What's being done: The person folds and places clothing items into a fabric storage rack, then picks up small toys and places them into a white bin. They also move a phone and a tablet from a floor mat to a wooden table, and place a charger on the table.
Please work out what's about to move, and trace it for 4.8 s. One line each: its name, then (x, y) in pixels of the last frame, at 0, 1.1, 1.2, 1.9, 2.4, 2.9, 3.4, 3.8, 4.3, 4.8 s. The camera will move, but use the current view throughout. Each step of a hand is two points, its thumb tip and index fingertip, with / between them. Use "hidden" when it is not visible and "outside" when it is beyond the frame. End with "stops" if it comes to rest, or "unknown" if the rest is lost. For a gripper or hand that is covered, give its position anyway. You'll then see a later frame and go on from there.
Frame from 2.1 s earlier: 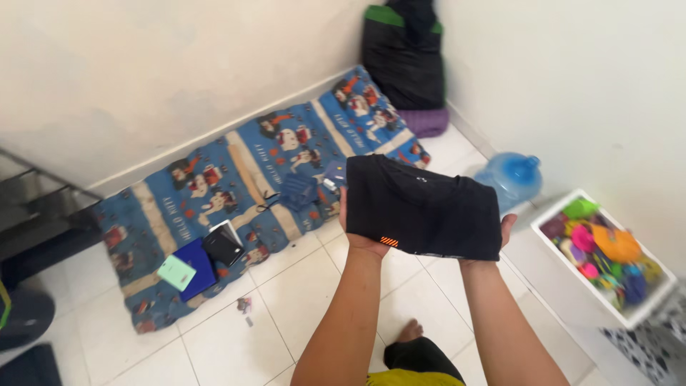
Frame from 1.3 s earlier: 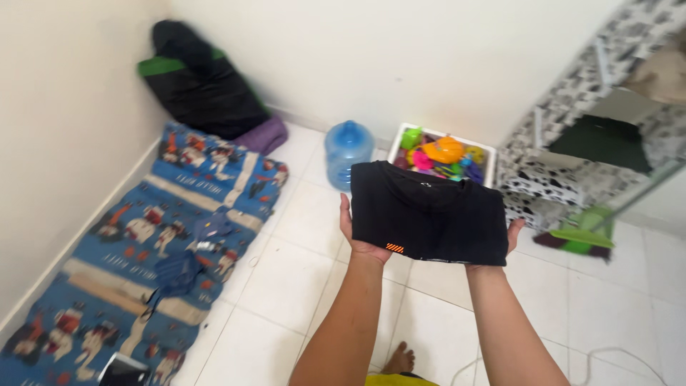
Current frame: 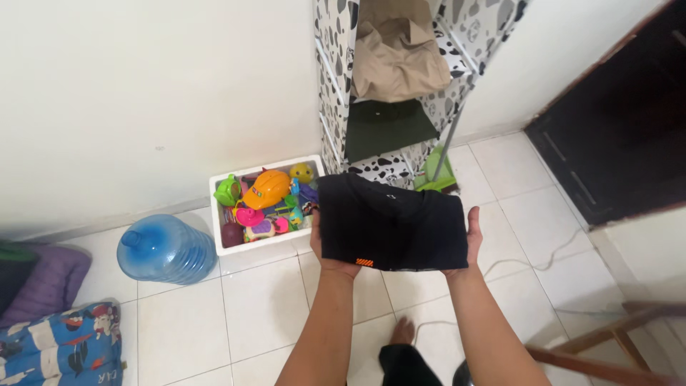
folded black T-shirt: (392, 225) (385, 136) (391, 134) (391, 134) (391, 134) (391, 134) hidden hidden hidden hidden
left hand: (315, 210)/(340, 193) (382, 169)/(374, 140) (376, 174)/(375, 141) (360, 173)/(356, 158) (269, 249)/(256, 243) outside outside outside outside outside
right hand: (477, 208)/(434, 200) (405, 146)/(411, 121) (404, 157)/(406, 128) (393, 167)/(398, 155) (331, 178)/(323, 194) (164, 314)/(165, 333) outside outside outside outside

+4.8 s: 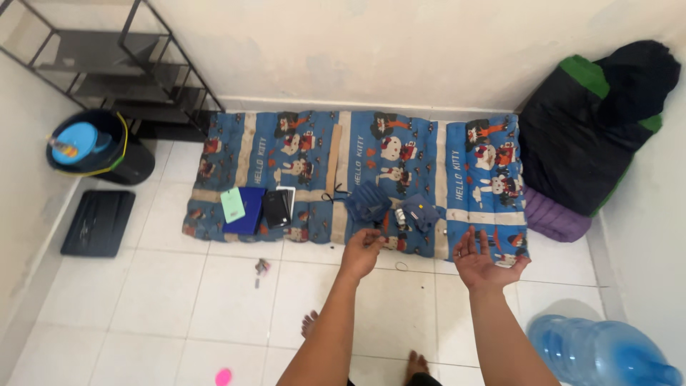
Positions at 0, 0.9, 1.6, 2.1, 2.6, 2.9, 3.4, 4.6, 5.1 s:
folded blue jeans: (368, 204) (368, 204) (373, 204) (374, 206) (375, 213) (378, 216) (376, 215) (415, 214) (438, 232)
left hand: (384, 238)/(379, 233) (368, 241)/(362, 237) (361, 211)/(348, 204) (360, 207)/(356, 204) (362, 212)/(360, 210) (363, 218)/(363, 214) (365, 216)/(362, 212) (396, 203)/(394, 198) (419, 222)/(424, 212)
right hand: (533, 256)/(483, 231) (417, 225)/(394, 222) (394, 208)/(388, 212) (379, 211)/(376, 210) (381, 215)/(377, 213) (385, 222)/(381, 214) (384, 218)/(381, 215) (443, 208)/(426, 205) (472, 244)/(455, 222)

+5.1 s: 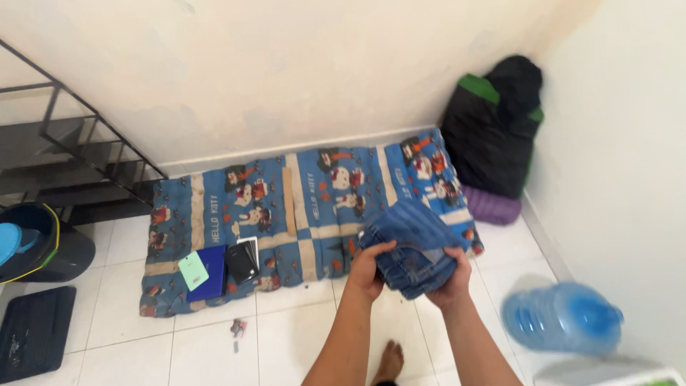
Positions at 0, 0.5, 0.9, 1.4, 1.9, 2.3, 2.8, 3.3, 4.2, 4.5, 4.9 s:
folded blue jeans: (413, 247) (421, 336) outside outside hidden hidden outside outside outside outside outside
left hand: (394, 240)/(395, 229) (405, 312)/(409, 297) outside outside outside outside outside outside outside outside outside
right hand: (447, 247)/(426, 231) (476, 332)/(462, 329) outside outside outside outside outside outside outside outside outside

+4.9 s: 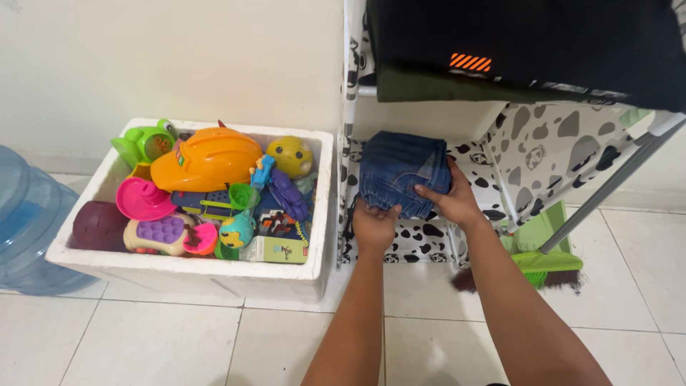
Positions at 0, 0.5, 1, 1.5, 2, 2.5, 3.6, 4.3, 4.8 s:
folded blue jeans: (403, 174) (397, 173) (402, 147) (402, 147) hidden hidden hidden hidden hidden
left hand: (399, 207)/(379, 192) (391, 221)/(367, 208) (314, 265)/(313, 260) unknown
right hand: (417, 190)/(444, 159) (413, 194)/(448, 158) (413, 205)/(430, 188) (45, 268)/(84, 242) unknown

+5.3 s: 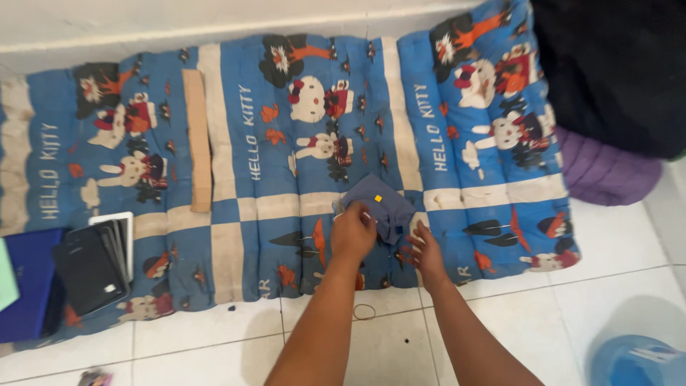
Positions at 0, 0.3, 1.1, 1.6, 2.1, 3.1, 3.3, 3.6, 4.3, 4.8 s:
small folded gray-blue shirt: (382, 207) (379, 211) (365, 204) (396, 216) (378, 255) (373, 256) (388, 248) (427, 246) outside outside
tiny yellow toy block: (377, 198) (377, 198) hidden hidden (396, 212) (423, 245) (429, 253) hidden hidden hidden
left hand: (371, 220)/(366, 211) (360, 208)/(351, 196) (361, 215)/(348, 197) (397, 229)/(389, 214) (367, 244)/(354, 236) (363, 249)/(358, 239) (374, 244)/(371, 235) (405, 239)/(408, 230) outside unknown
right hand: (421, 226)/(415, 228) (387, 220)/(413, 219) (367, 209)/(370, 203) (440, 218)/(440, 220) (394, 211)/(397, 211) (417, 227)/(413, 238) (431, 244)/(424, 246) (476, 252)/(446, 244) outside outside

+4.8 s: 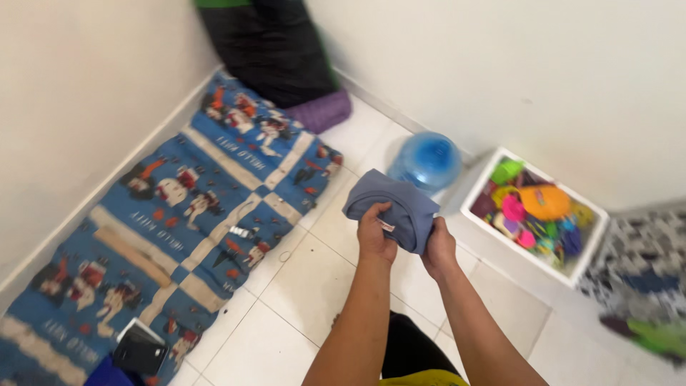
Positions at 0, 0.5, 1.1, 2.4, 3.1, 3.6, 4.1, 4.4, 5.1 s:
small folded gray-blue shirt: (392, 208) (510, 243) (570, 254) outside (648, 322) (668, 289) (667, 287) (667, 289) outside
left hand: (385, 204)/(386, 199) (504, 238)/(503, 234) (553, 248)/(551, 242) outside (620, 315)/(613, 307) (644, 311)/(640, 298) (645, 312)/(640, 300) (639, 301)/(633, 293) (665, 313)/(654, 306)
right hand: (436, 219)/(419, 219) (529, 270)/(519, 269) (617, 262)/(590, 261) outside (674, 333)/(680, 323) (659, 281)/(666, 277) (651, 285)/(663, 279) (653, 288)/(663, 283) (673, 308)/(677, 310)

